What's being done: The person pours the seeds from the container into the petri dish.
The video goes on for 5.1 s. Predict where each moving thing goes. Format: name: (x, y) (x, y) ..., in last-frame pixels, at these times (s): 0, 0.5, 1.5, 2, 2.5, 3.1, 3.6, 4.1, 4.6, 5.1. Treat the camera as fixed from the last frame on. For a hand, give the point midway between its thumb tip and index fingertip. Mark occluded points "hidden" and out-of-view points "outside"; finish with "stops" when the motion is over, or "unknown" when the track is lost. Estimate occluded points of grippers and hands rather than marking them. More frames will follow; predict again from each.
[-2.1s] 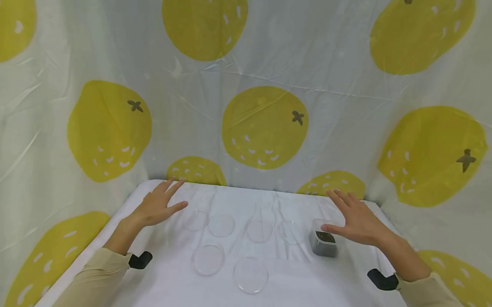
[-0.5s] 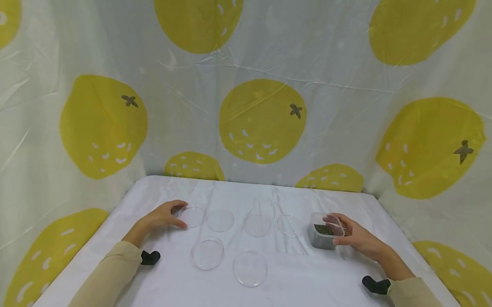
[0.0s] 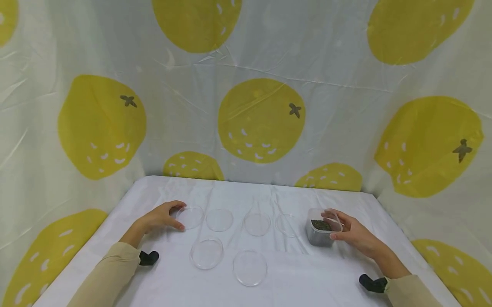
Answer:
clear square seed container: (322, 228) (315, 214) (290, 197) (270, 196) (251, 190) (229, 187) (220, 188) (210, 189) (203, 193) (202, 195)
right hand: (334, 223) (327, 212) (300, 194) (279, 192) (260, 185) (237, 186) (226, 186) (216, 190) (209, 193) (207, 193)

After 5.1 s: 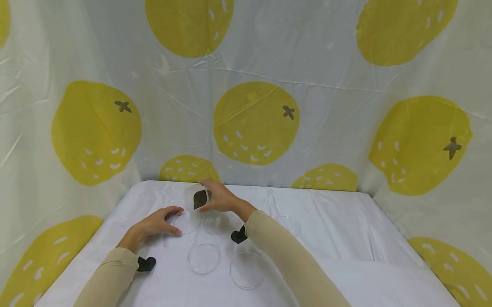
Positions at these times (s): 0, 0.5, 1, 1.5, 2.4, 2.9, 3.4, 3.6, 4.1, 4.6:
clear square seed container: (198, 198) (195, 199) (192, 201) (190, 204) (188, 206) stops
right hand: (203, 196) (200, 198) (198, 200) (195, 202) (193, 205) stops

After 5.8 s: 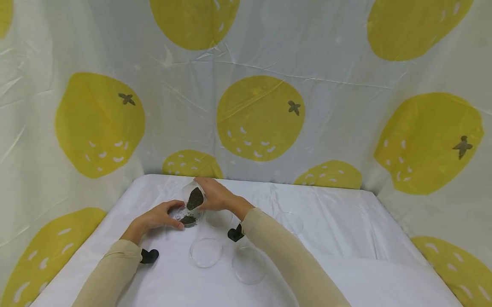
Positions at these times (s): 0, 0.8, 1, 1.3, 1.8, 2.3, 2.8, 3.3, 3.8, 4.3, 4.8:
clear square seed container: (194, 197) (200, 193) (201, 191) (204, 187) (215, 183) (231, 180) (256, 183) (282, 185) (303, 195) (322, 208) (331, 221)
right hand: (200, 194) (206, 190) (207, 188) (210, 184) (224, 178) (240, 175) (264, 177) (291, 179) (313, 190) (331, 203) (343, 216)

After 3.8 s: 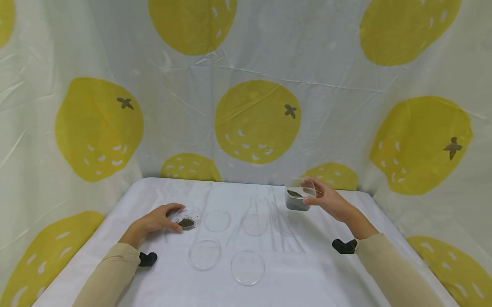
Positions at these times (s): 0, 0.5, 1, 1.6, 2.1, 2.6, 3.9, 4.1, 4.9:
clear square seed container: (299, 195) (318, 208) (328, 221) stops
right hand: (309, 191) (328, 204) (340, 216) (340, 216) (343, 211) (345, 199) (292, 182) (282, 183) (248, 189)

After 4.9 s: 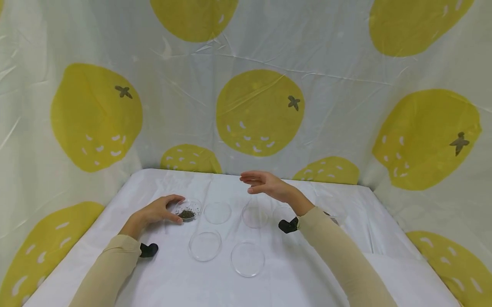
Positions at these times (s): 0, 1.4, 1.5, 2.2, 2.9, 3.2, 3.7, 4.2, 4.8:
clear petri dish lid: (218, 213) (218, 213) (218, 213) (215, 212) (210, 204) (206, 201) (199, 199) (194, 199) (190, 203)
right hand: (249, 183) (229, 211) (229, 211) (225, 212) (217, 201) (212, 200) (205, 198) (200, 198) (192, 203)

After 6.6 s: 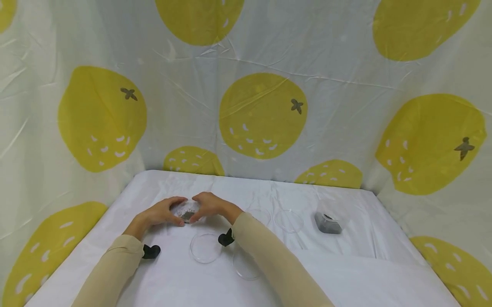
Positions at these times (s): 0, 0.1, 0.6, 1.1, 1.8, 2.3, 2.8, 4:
left hand: (190, 212) (190, 213) (190, 212) (188, 205) (196, 193) (211, 192) (233, 198) (257, 218)
right hand: (195, 210) (195, 210) (196, 210) (205, 200) (221, 189) (243, 185) (274, 183) (335, 194)

